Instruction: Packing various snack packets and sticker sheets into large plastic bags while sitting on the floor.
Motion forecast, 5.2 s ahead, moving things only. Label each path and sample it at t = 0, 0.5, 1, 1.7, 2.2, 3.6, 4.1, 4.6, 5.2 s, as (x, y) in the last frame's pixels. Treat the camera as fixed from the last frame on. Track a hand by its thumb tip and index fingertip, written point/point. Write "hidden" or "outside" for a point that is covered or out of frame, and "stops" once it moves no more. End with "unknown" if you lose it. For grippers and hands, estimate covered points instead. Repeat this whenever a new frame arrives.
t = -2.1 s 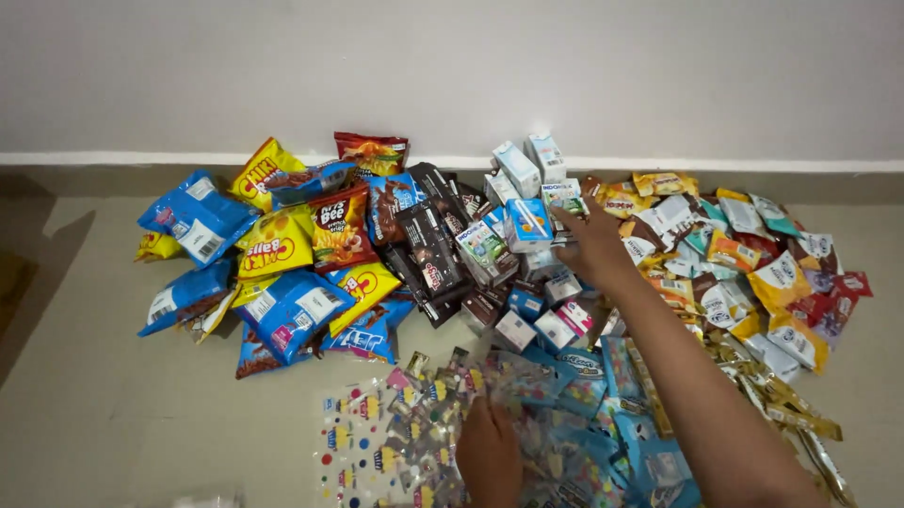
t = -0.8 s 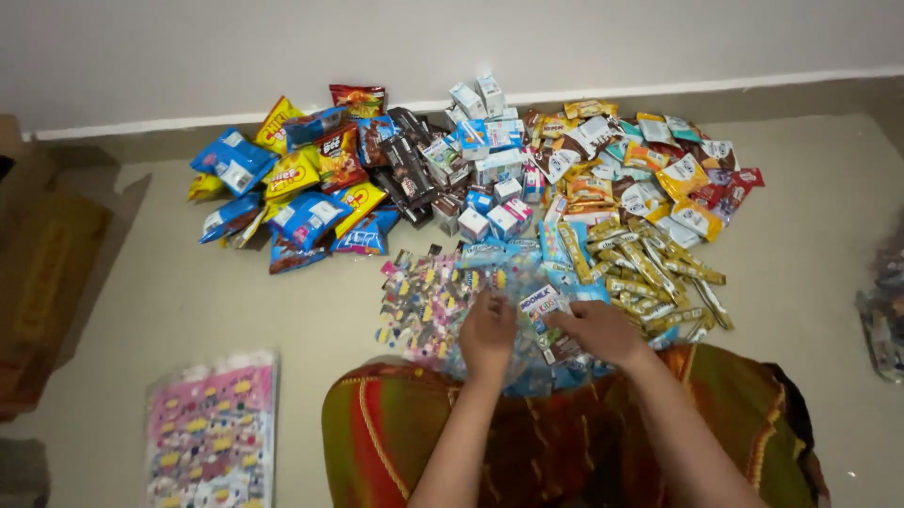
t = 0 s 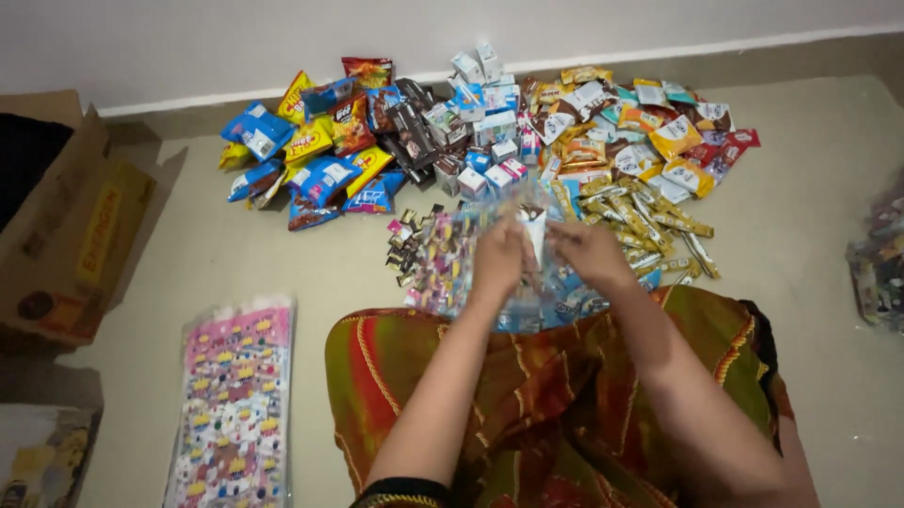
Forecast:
clear cupcake-print plastic bag: (483, 265) (548, 240) (531, 243) (555, 247) (533, 215) (557, 299) (584, 280) (591, 256) (580, 267)
green and white milk carton: (531, 237) hidden hidden hidden hidden hidden hidden hidden (528, 295)
left hand: (521, 232)/(527, 222) (510, 190)/(519, 146) (493, 247)/(520, 221) (495, 207)/(518, 177) (429, 203)/(440, 173) (556, 354)/(547, 330) (532, 301)/(519, 293) (541, 308)/(537, 299) (532, 314)/(519, 309)
right hand: (550, 245)/(547, 230) (559, 154)/(552, 128) (538, 170)/(528, 146) (600, 290)/(597, 283) (622, 254)/(619, 251) (618, 284)/(599, 249) (670, 292)/(586, 226) (654, 238)/(651, 224) (624, 233)/(628, 223)

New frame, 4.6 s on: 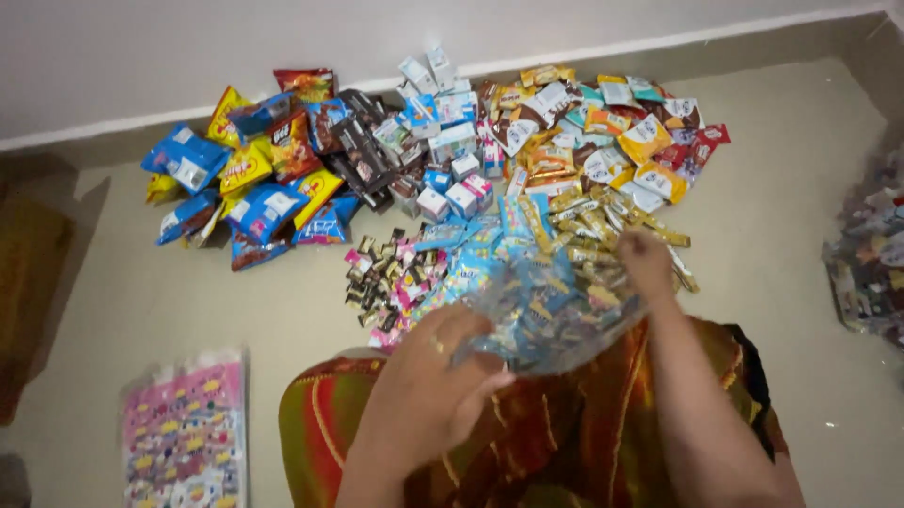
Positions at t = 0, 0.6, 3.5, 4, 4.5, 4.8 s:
clear cupcake-print plastic bag: (554, 313) (545, 314) hidden hidden (528, 305) (517, 321)
blue and pink Jetz snack packet: (264, 210) (264, 210) (258, 194) (269, 215) (342, 230) (459, 221)
left hand: (501, 378)/(496, 369) (494, 377)/(479, 370) (260, 192)/(281, 211) (276, 222)/(282, 230) (344, 250)/(335, 253) (430, 287)/(398, 245)
right hand: (623, 249)/(619, 233) (592, 242)/(595, 230) unknown

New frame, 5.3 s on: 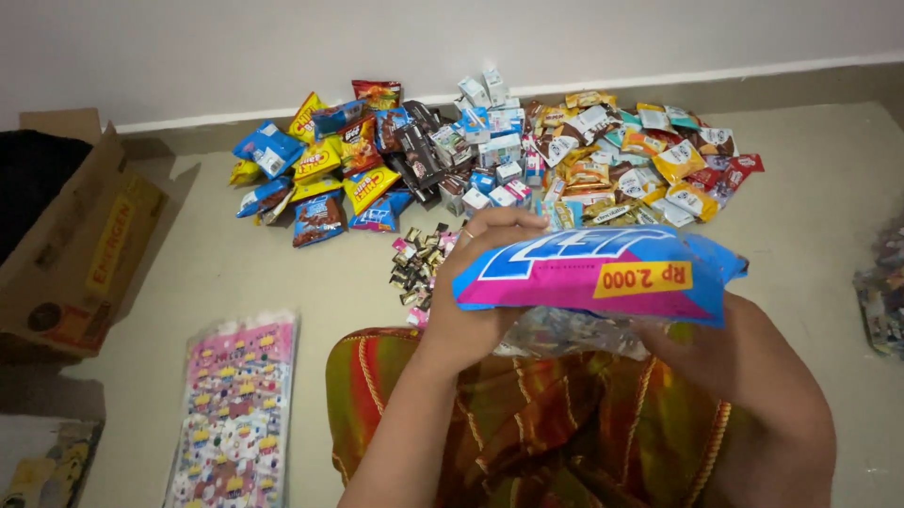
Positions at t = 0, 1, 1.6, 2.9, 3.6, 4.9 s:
clear cupcake-print plastic bag: (572, 332) (581, 322) (598, 309) (603, 293) (603, 271) (582, 295)
blue and pink Jetz snack packet: (596, 272) (583, 310) hidden (579, 317) hidden hidden
left hand: (549, 299)/(543, 241) (542, 327)/(545, 236) (574, 326)/(569, 307) (513, 293)/(506, 284) (572, 318)/(578, 305) (533, 315)/(544, 297)
right hand: (649, 342)/(655, 310) (657, 337)/(641, 275) (657, 315)/(643, 278) (734, 277)/(700, 261) (643, 323)/(638, 313) (627, 263)/(633, 219)

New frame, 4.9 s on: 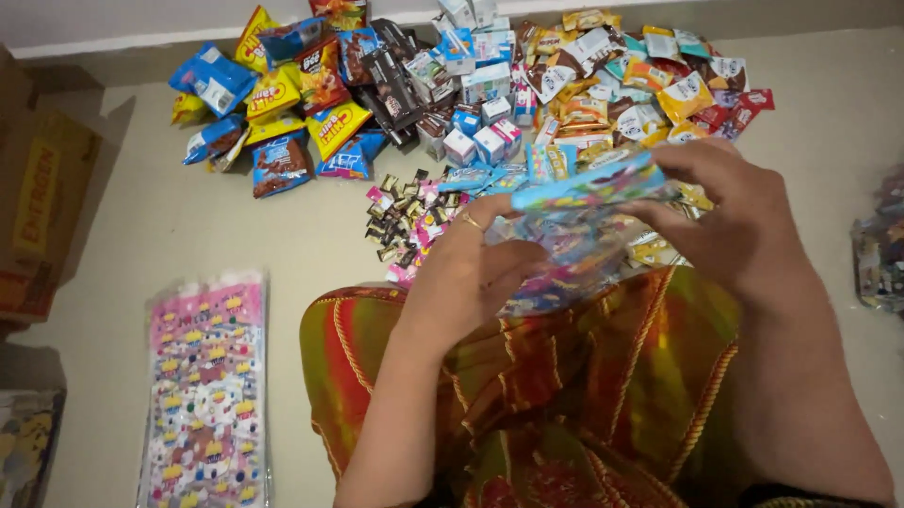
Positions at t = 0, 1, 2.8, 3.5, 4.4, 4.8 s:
clear cupcake-print plastic bag: (579, 254) (588, 248) outside outside hidden hidden
light blue candy packet: (590, 188) (560, 247) hidden hidden hidden hidden
right hand: (632, 215)/(644, 162) (654, 260)/(670, 179) outside (815, 462)/(857, 461) unknown

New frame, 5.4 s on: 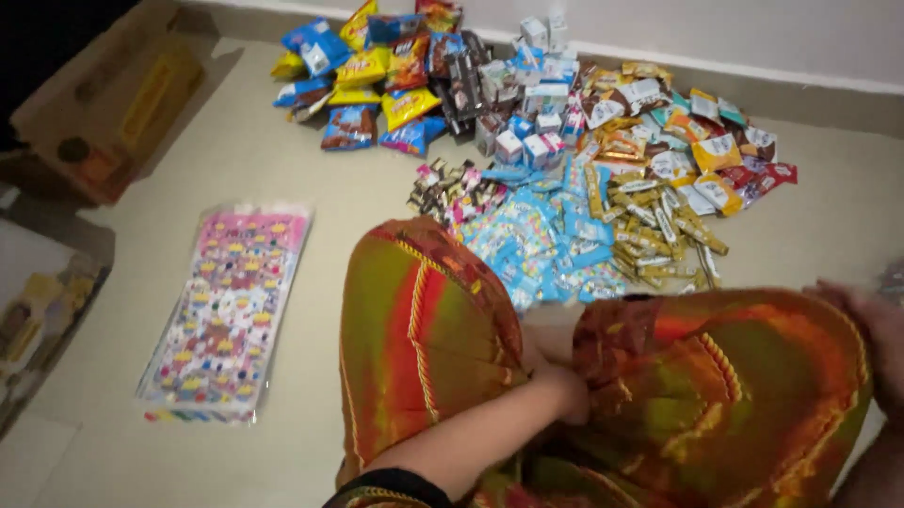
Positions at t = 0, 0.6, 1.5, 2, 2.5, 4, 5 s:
clear cupcake-print plastic bag: (229, 310) (229, 310) (219, 312) (334, 163) (559, 189) (512, 219) (504, 212)
left hand: (579, 414)/(569, 405) (398, 223)/(370, 210) (277, 311)/(277, 314) (382, 182)/(383, 173) (553, 239)/(554, 243) (832, 356)/(823, 348) (542, 218)/(549, 220)
right hand: (852, 297)/(816, 288) (594, 307)/(593, 307) unknown

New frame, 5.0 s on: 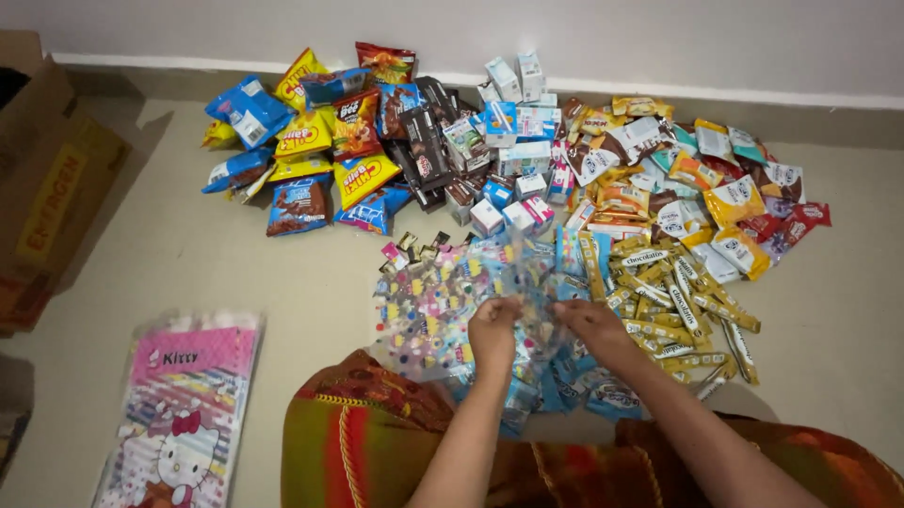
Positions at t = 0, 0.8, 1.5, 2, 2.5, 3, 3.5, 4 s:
clear cupcake-print plastic bag: (463, 310) (442, 289) (454, 305) (456, 309) (459, 325) (518, 320) (532, 332) (604, 467)
pink and blue milk carton: (537, 213) (542, 208) (605, 227) (570, 310) (552, 296) hidden hidden hidden
left hand: (510, 303)/(519, 303) (497, 283)/(479, 260) (518, 287)/(518, 275) (538, 291)/(537, 284) (533, 317)/(521, 289) (488, 290)/(450, 245) (510, 299)/(452, 200) outside
right hand: (559, 305)/(553, 317) (541, 231)/(549, 200) (629, 209)/(597, 217) (560, 319)/(578, 320) (540, 307)/(556, 306) (551, 268)/(555, 249) (598, 240)/(595, 204) (692, 439)/(654, 421)

